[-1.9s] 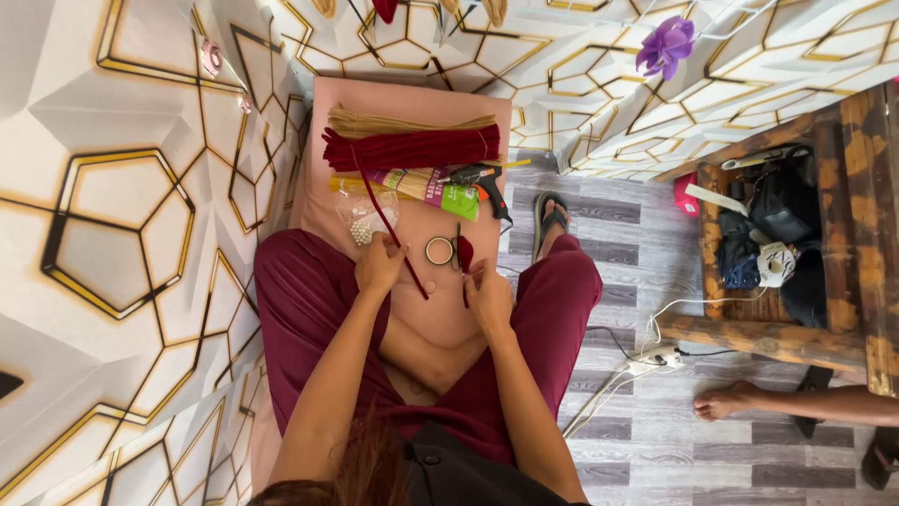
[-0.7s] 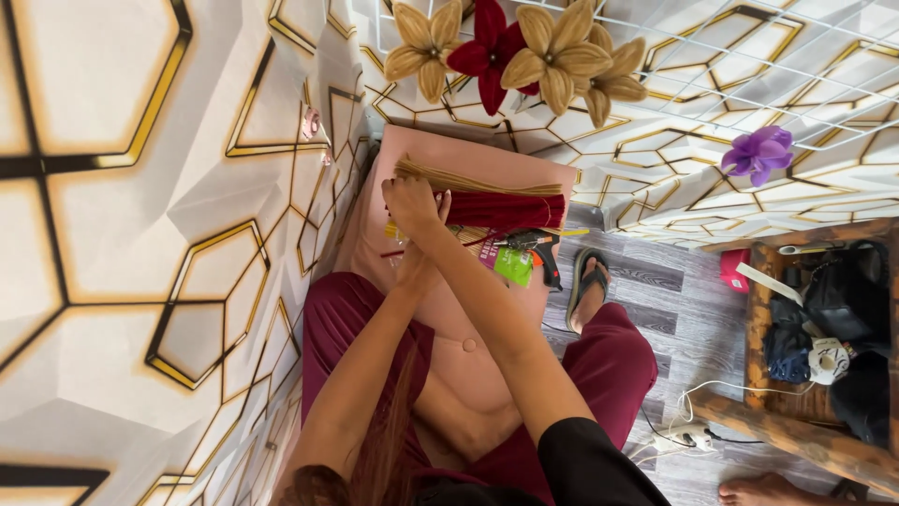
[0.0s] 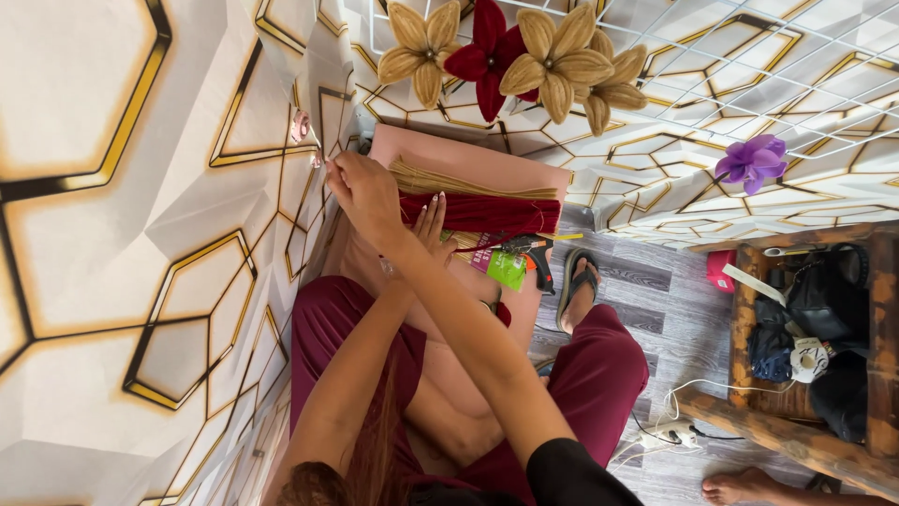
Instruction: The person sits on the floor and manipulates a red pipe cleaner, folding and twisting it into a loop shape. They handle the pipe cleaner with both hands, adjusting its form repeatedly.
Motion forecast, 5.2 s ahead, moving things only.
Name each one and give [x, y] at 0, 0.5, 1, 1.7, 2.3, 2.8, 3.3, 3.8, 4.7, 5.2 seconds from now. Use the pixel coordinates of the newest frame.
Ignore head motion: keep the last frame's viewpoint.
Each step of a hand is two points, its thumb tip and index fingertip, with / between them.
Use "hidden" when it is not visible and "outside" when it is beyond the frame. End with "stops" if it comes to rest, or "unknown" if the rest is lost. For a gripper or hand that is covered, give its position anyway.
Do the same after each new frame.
red pipe cleaner: [395, 266] [420, 298] [463, 352] outside [492, 498] [456, 496] outside stops
red pipe cleaner: [393, 200] [390, 230] [626, 490] [508, 393] [481, 401] [515, 380] [466, 388] [498, 422] [520, 407] [490, 377]
left hand: [452, 245]/[448, 239] [437, 252]/[443, 241] [433, 304]/[451, 299] [482, 403]/[484, 391] [461, 425]/[435, 344] [432, 398]/[432, 368] [451, 357]/[416, 346] [472, 441]/[455, 384] [395, 446]/[420, 417] [360, 395]/[366, 390]
right hand: [328, 163]/[339, 179] [368, 198]/[359, 211] [788, 483]/[762, 464] [606, 412]/[589, 398] [556, 422]/[543, 420] [575, 412]/[561, 413] [591, 451]/[574, 457] [587, 448]/[574, 452] [652, 405]/[639, 407] [624, 391]/[618, 376]

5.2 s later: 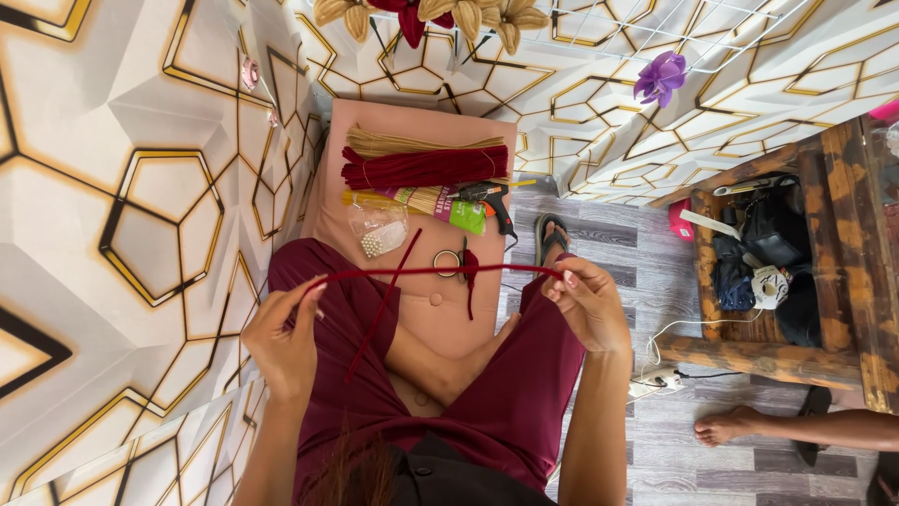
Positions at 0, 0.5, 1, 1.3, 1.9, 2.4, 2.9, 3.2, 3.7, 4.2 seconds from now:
red pipe cleaner: [440, 270] [425, 180] [412, 173] [406, 175] [404, 186] [453, 168] [467, 180] [433, 161] [407, 178] [387, 199]
left hand: [320, 287]/[324, 280] [400, 285]/[407, 290] [425, 290]/[431, 307] [430, 296]/[432, 317] [428, 335]/[432, 343] [414, 303]/[437, 324] [419, 314]/[430, 328] [419, 314]/[427, 321] [416, 313]/[424, 319] [419, 354]/[418, 369]
right hand: [566, 279]/[559, 267] [466, 271]/[463, 262] [433, 290]/[436, 287] [433, 297]/[430, 274] [434, 315]/[417, 318] [428, 287]/[419, 289] [435, 315]/[425, 304] [426, 294]/[420, 290] [420, 290]/[415, 290] [421, 324]/[425, 320]

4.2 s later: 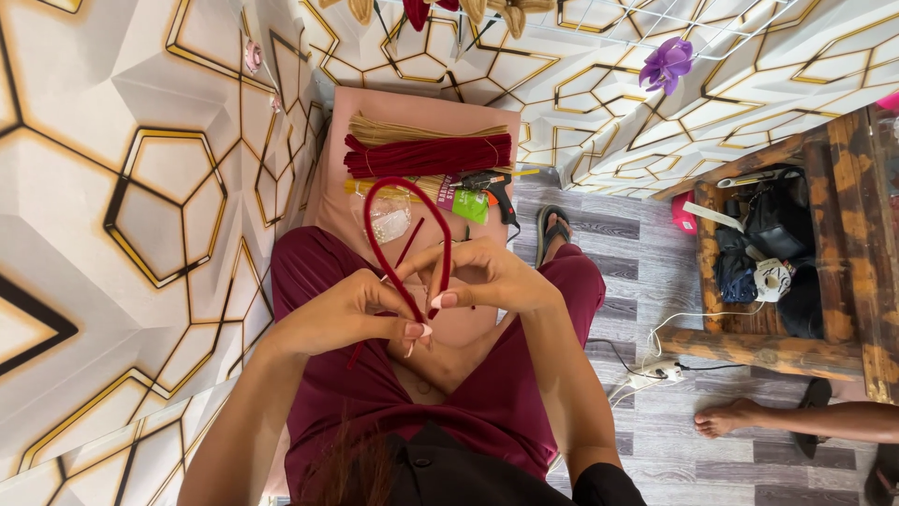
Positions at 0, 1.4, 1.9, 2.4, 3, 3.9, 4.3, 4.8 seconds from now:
red pipe cleaner: [393, 181] [423, 153] [457, 150] [477, 142] [504, 145] [524, 176] [476, 175] [482, 209]
left hand: [425, 336]/[424, 351] [431, 314]/[436, 317] [416, 302]/[438, 303] [420, 305]/[438, 301] [424, 301]/[438, 305] [423, 279]/[421, 267] [431, 279]/[430, 271] [427, 282]/[426, 276]
right hand: [427, 306]/[431, 302] [432, 296]/[424, 285] [434, 289]/[451, 245] [434, 288]/[472, 252] [435, 289]/[475, 254] [427, 274]/[467, 209] [439, 263]/[442, 220] [464, 231]/[451, 218]

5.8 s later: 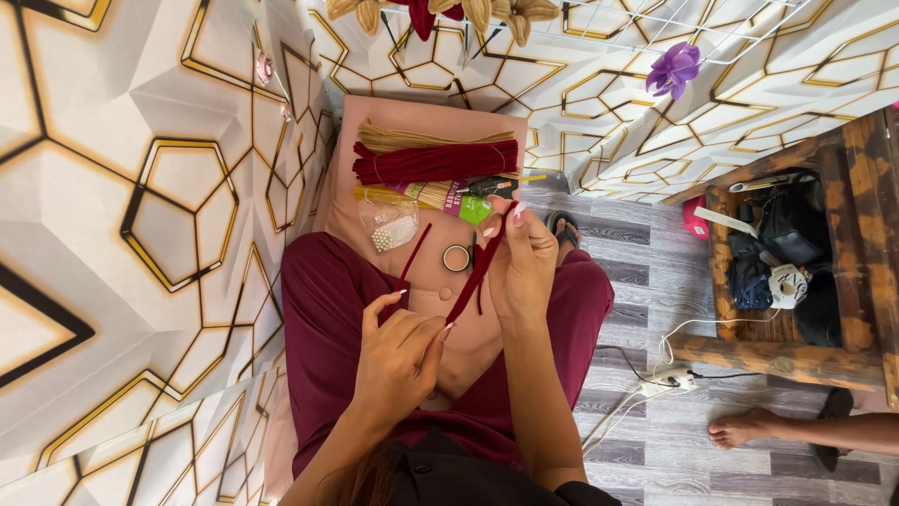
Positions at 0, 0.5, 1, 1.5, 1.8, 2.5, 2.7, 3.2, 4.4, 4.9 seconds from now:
red pipe cleaner: [480, 267] [482, 275] [425, 239] [455, 246] [451, 240] [448, 242] [444, 240] [447, 248] [475, 254] [470, 249]
left hand: [439, 326]/[444, 331] [450, 332]/[454, 338] [372, 270]/[382, 263] [423, 274]/[438, 286] [432, 275]/[440, 274] [435, 275]/[445, 275] [429, 277]/[443, 279] [429, 282]/[440, 281] [429, 280]/[442, 282] [424, 282]/[441, 273]
right hand: [518, 214]/[495, 203] [517, 208]/[499, 215] [481, 258]/[484, 248] [430, 294]/[433, 274] [431, 285]/[436, 258] [440, 264]/[446, 261] [436, 263]/[441, 258] [415, 291]/[422, 276] [432, 280]/[436, 266] [427, 272]/[436, 257]

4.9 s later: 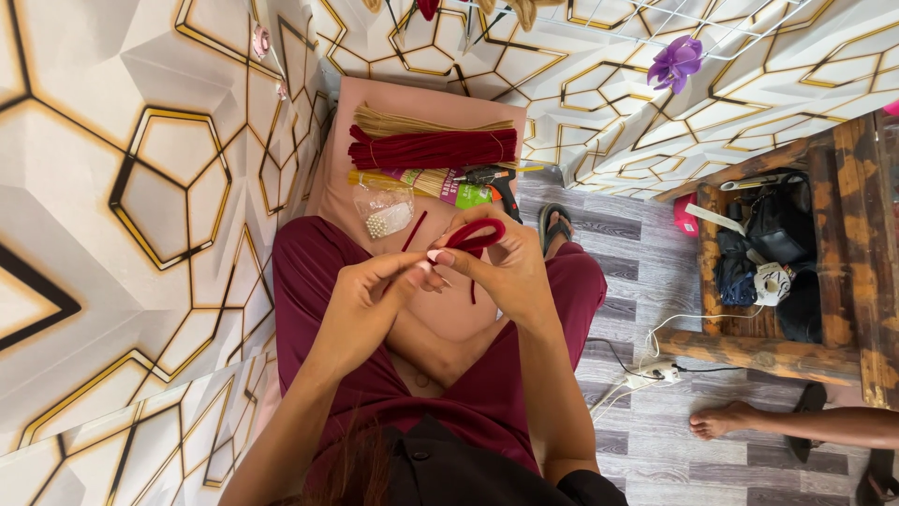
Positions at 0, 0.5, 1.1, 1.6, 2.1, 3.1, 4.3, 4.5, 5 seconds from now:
red pipe cleaner: [475, 236] [466, 236] [465, 247] [472, 253] [475, 269] [470, 256] [471, 269] [472, 270] [434, 227]
left hand: [428, 268]/[445, 260] [438, 270]/[448, 274] [446, 285]/[461, 292] [452, 285]/[466, 293] [459, 296]/[475, 305] [451, 285]/[468, 290] [457, 295]/[471, 300] [461, 296]/[470, 300] [433, 272]/[430, 262]
right hand: [431, 258]/[440, 243] [453, 249]/[439, 235] [487, 234]/[447, 232] [477, 232]/[459, 228] [485, 239]/[476, 245] [481, 220]/[471, 233] [488, 239]/[479, 245] [492, 238]/[483, 247] [431, 261]/[434, 254]

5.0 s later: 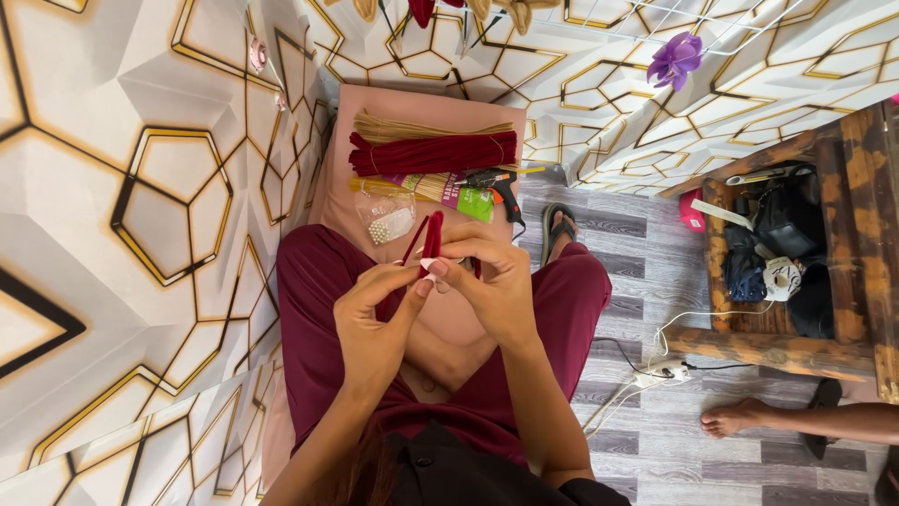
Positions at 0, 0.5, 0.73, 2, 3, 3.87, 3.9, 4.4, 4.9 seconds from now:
red pipe cleaner: [409, 252] [409, 252] [409, 252] [419, 308] [331, 264] [358, 226] [359, 228] [360, 236] [391, 294]
red pipe cleaner: [433, 235] [427, 215] [420, 216] [316, 233] [378, 253] [410, 253] [412, 249] [362, 241] [386, 290]
left hand: [432, 280]/[429, 270] [384, 260]/[385, 254] [397, 262]/[397, 254] [308, 244]/[330, 216] [363, 251]/[379, 250] [361, 253]/[373, 204] [347, 247]/[365, 198] [269, 212]/[294, 188] [346, 230]/[377, 213]
right hand: [430, 268]/[433, 261] [455, 252]/[459, 250] [440, 250]/[444, 246] [422, 299]/[410, 295] [397, 296]/[393, 288] [440, 255]/[429, 253] [440, 255]/[430, 253] [501, 245]/[496, 236] [521, 227]/[495, 220]

